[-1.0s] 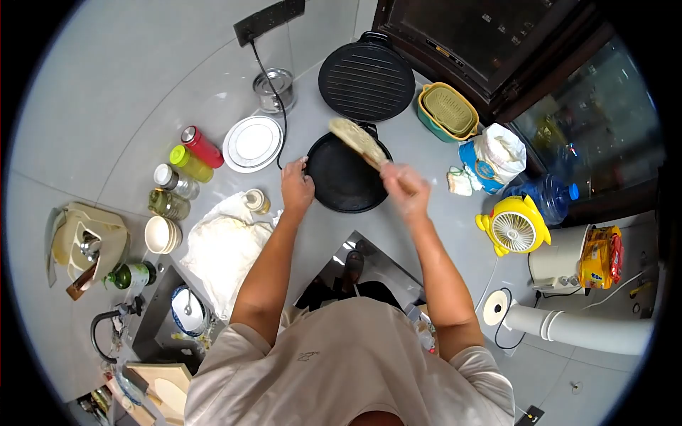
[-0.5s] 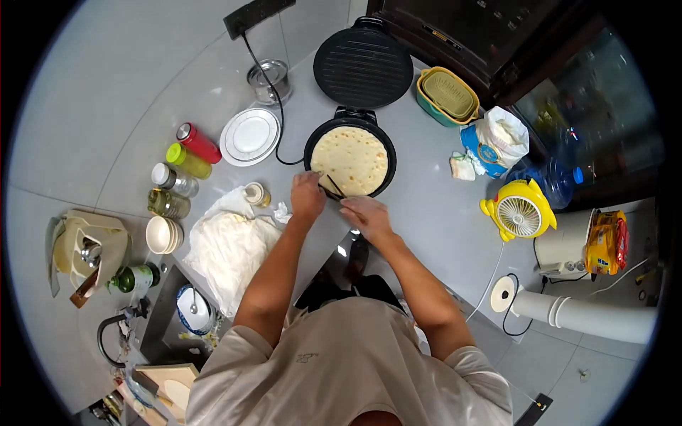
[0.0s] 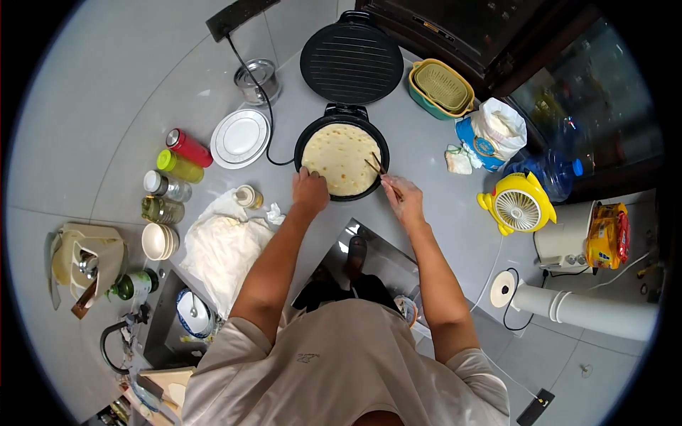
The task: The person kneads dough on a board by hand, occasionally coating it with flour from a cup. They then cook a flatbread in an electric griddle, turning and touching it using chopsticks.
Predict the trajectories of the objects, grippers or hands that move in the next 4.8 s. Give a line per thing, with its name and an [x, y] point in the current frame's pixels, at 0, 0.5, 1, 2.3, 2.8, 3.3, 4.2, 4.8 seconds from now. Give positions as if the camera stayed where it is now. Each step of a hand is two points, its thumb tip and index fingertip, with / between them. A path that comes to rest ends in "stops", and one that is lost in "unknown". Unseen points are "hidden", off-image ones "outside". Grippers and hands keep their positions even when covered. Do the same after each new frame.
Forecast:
pair of brown chopsticks: [384, 175] [374, 176] [366, 182] [263, 173] [260, 173] [266, 171] stops
left hand: [319, 188]/[319, 186] [312, 177]/[312, 172] [308, 188]/[309, 176] [267, 191]/[272, 189] [268, 185]/[268, 184] [273, 187]/[271, 187] [309, 99]/[305, 94] [321, 47]/[314, 38]
right hand: [385, 183]/[384, 177] [377, 184]/[376, 179] [366, 193]/[366, 188] [273, 196]/[275, 200] [271, 191]/[273, 190] [275, 190]/[275, 181] [363, 96]/[362, 87] [370, 22]/[377, 18]

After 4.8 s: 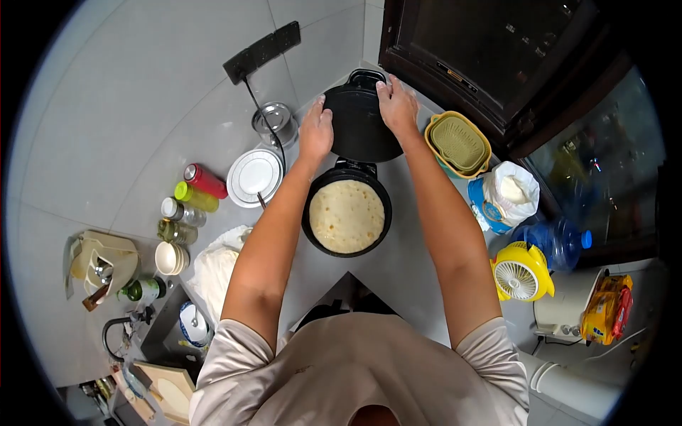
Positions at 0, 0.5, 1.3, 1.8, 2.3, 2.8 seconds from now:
black electric griddle lid: [360, 120] [339, 189] [344, 212] stops
left hand: [326, 110]/[322, 97] [288, 201]/[287, 179] [265, 300]/[259, 283] [206, 380]/[195, 370] outside outside
right hand: [378, 83]/[388, 76] [340, 222]/[346, 214] [293, 291]/[285, 283] [212, 376]/[205, 378] outside outside

